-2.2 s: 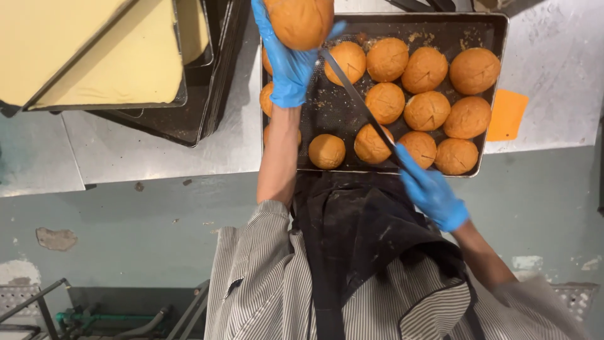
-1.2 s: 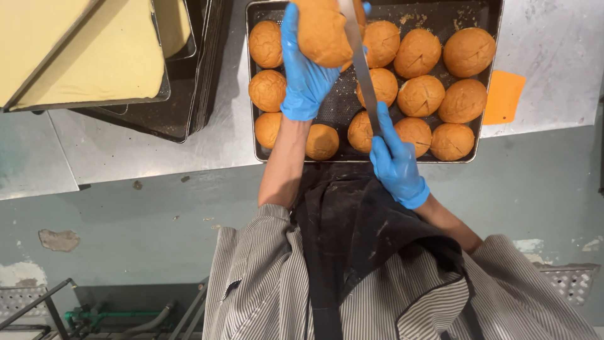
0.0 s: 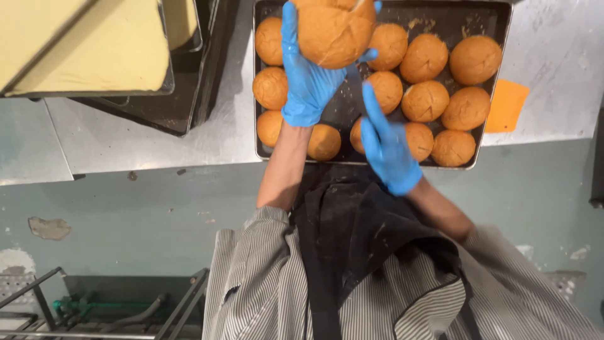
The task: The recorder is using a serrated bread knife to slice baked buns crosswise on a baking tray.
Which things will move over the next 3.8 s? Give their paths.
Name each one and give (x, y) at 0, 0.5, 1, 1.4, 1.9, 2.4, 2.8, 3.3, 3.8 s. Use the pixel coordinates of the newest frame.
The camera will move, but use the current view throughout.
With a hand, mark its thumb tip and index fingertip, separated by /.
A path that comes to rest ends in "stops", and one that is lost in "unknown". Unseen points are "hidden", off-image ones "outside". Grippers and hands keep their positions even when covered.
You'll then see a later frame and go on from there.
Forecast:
wide serrated bread knife: (355, 76) (365, 101) (439, 93) (436, 99) (414, 82) (377, 64) (375, 67) (376, 94) (420, 97)
round baked bun: (334, 30) (307, 28) (350, 91) (354, 98) stops
round baked bun: (324, 142) (324, 142) (324, 142) (336, 142) (364, 83) (373, 53) (377, 53) (383, 74) (287, 39)
left hand: (283, 10)/outside (266, 21)/(292, 2) (338, 85)/(327, 74) (338, 147)/(323, 126) (316, 73)/(356, 60) (331, 44)/(364, 22) (325, 41)/(360, 11) (330, 53)/(369, 18) (267, 40)/(286, 14)
right hand: (363, 126)/(368, 92) (410, 175)/(407, 141) (451, 166)/(459, 132) (445, 161)/(454, 130) (409, 132)/(425, 98) (386, 128)/(398, 91) (384, 129)/(394, 93) (383, 137)/(389, 105) (402, 141)/(408, 116)

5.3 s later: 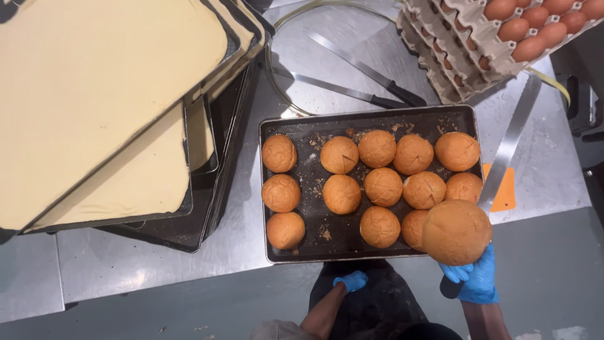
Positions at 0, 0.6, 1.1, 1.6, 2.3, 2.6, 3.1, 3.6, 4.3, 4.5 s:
wide serrated bread knife: (502, 161) (419, 143) (376, 180) (397, 181) (354, 183) (349, 179) (334, 177) (330, 176) (327, 201) (357, 205)
round baked bun: (456, 231) (401, 212) (353, 214) (331, 195) (338, 188) (336, 180) (318, 168) (319, 168) (294, 158) (277, 148)
left hand: (366, 279)/(368, 279) (328, 265)/(333, 270) (327, 220)/(335, 196) (304, 191)/(328, 172) (314, 181)/(329, 160) (299, 169)/(322, 155) (292, 166)/(316, 150) (290, 166)/(319, 152) (257, 153)/(289, 133) (248, 152)/(272, 133)
right hand: (489, 233)/(452, 218) (428, 211)/(421, 216) (383, 217)/(389, 231) (390, 212)/(386, 185) (366, 232)/(372, 198) (366, 240)/(368, 209) (355, 234)/(356, 203) (354, 239)/(352, 206) (360, 253)/(354, 225) (392, 266)/(385, 242)

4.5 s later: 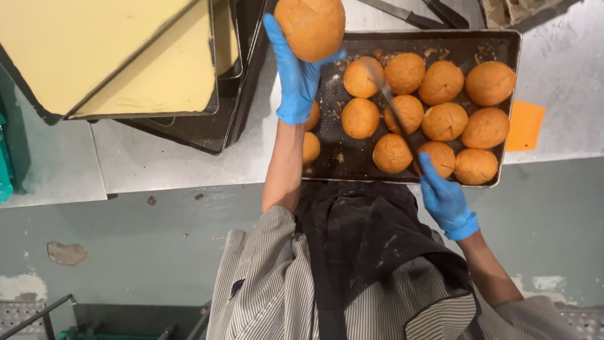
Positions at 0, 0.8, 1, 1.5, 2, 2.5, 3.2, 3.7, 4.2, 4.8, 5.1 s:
wide serrated bread knife: (394, 111) (391, 67) (380, 71) (376, 62) (364, 69) (368, 108) (420, 136) (439, 110) (425, 100) (446, 20) outside
round baked bun: (310, 25) (371, 59) (363, 50) (367, 56) (354, 52) (351, 55) (316, 72) (365, 147) (357, 148) stops
round baked bun: (312, 114) (312, 114) (312, 114) (312, 114) (312, 114) (312, 114) (312, 114) (312, 114) (327, 109) (291, 106) (252, 109)
left hand: (272, 26)/(303, 3) (326, 40)/(366, 27) (322, 36)/(358, 20) (318, 39)/(353, 26) (311, 35)/(350, 18) (307, 41)/(348, 22) (284, 76)/(288, 61) (367, 143)/(354, 137) (327, 112)/(301, 93) (268, 120)/(300, 101) (257, 140)/(278, 108)
right hand: (418, 180)/(417, 155) (394, 131)/(407, 97) (392, 150)/(403, 117) (384, 132)/(391, 96) (381, 137)/(385, 105) (378, 148)/(380, 117) (440, 189)/(438, 170) (447, 173)/(455, 155) (435, 161)/(442, 139) (444, 42)/(461, 8) (451, 1)/outside

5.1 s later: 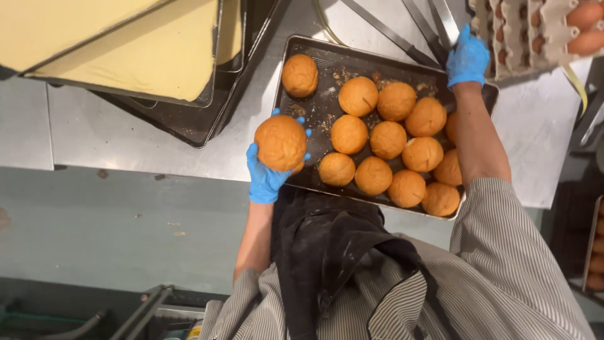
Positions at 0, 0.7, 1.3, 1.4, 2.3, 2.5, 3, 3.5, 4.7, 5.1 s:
wide serrated bread knife: (445, 19) outside hidden hidden hidden hidden hidden hidden hidden hidden
narrow serrated bread knife: (392, 34) (414, 11) (461, 123) (417, 115) (380, 104) (378, 110) (373, 105) (363, 114) (389, 100) (385, 106)
round baked bun: (280, 143) (281, 135) (401, 112) (411, 114) (403, 98) (392, 92) (393, 108) (386, 112) (385, 87) (401, 92)
left hand: (250, 143)/(277, 114) (255, 135)/(282, 108) (339, 86)/(373, 64) (343, 83)/(379, 67) (328, 57)/(364, 39) (322, 57)/(354, 36) (322, 62)/(358, 39) (315, 57)/(353, 40) (320, 55)/(354, 42) (332, 57)/(369, 49)
right hand: (455, 49)/(467, 24) (445, 41)/(455, 39) (421, 178)/(452, 154) (396, 178)/(421, 155) (383, 176)/(396, 149) (382, 190)/(393, 165) (374, 171)/(384, 144) (366, 163)/(374, 135) (384, 164)/(400, 132) (378, 165)/(396, 133)

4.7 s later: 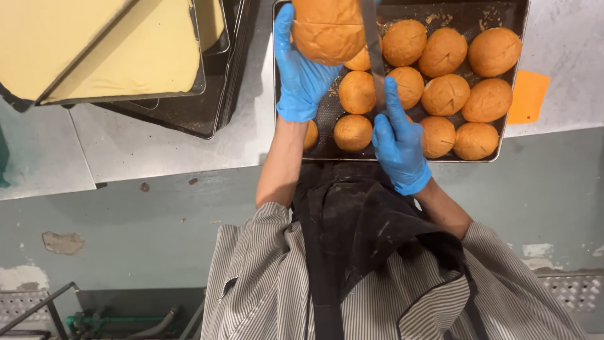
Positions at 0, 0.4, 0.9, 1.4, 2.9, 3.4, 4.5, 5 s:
narrow serrated bread knife: (373, 45) (370, 54) (357, 65) (360, 80) (402, 57) (379, 55) (370, 59) (406, 62)
round baked bun: (329, 26) (336, 29) (319, 23) (327, 19) (347, 19) (347, 20) (331, 14) (337, 19)
left hand: (284, 16)/outside (297, 14)/outside (277, 4)/outside (276, 1)/outside (303, 6)/outside (302, 6)/outside (293, 6)/outside (299, 7)/outside
right hand: (382, 119)/(392, 79) (376, 121)/(387, 81) (371, 134)/(377, 97) (374, 146)/(382, 112) (400, 136)/(413, 100) (384, 131)/(396, 96) (387, 149)/(397, 118) (397, 148)/(414, 119)

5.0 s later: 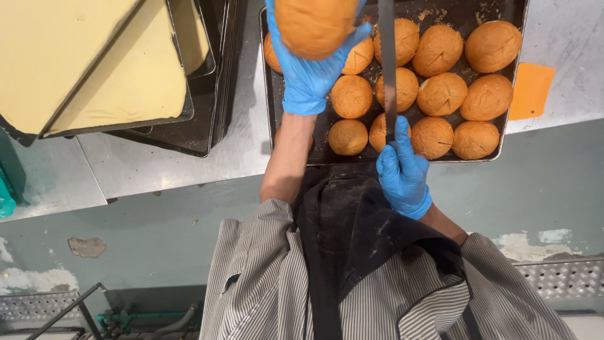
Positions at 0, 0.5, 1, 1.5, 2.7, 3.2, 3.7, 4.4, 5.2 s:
narrow serrated bread knife: (388, 61) (366, 59) (362, 67) (358, 56) (339, 57) (336, 67) (347, 81) (455, 84) (430, 46)
round baked bun: (316, 23) (326, 28) (307, 20) (308, 27) hidden hidden hidden (315, 103) (315, 103)
round baked bun: hidden hidden hidden hidden hidden (268, 52) (268, 52) (296, 44) (319, 52)
right hand: (385, 149)/(400, 119) (377, 147)/(386, 114) (379, 147)/(384, 113) (371, 120)/(373, 85) (358, 119)/(360, 108) (358, 128)/(358, 108) (399, 169)/(395, 135) (469, 171)/(475, 136) (428, 124)/(438, 89)

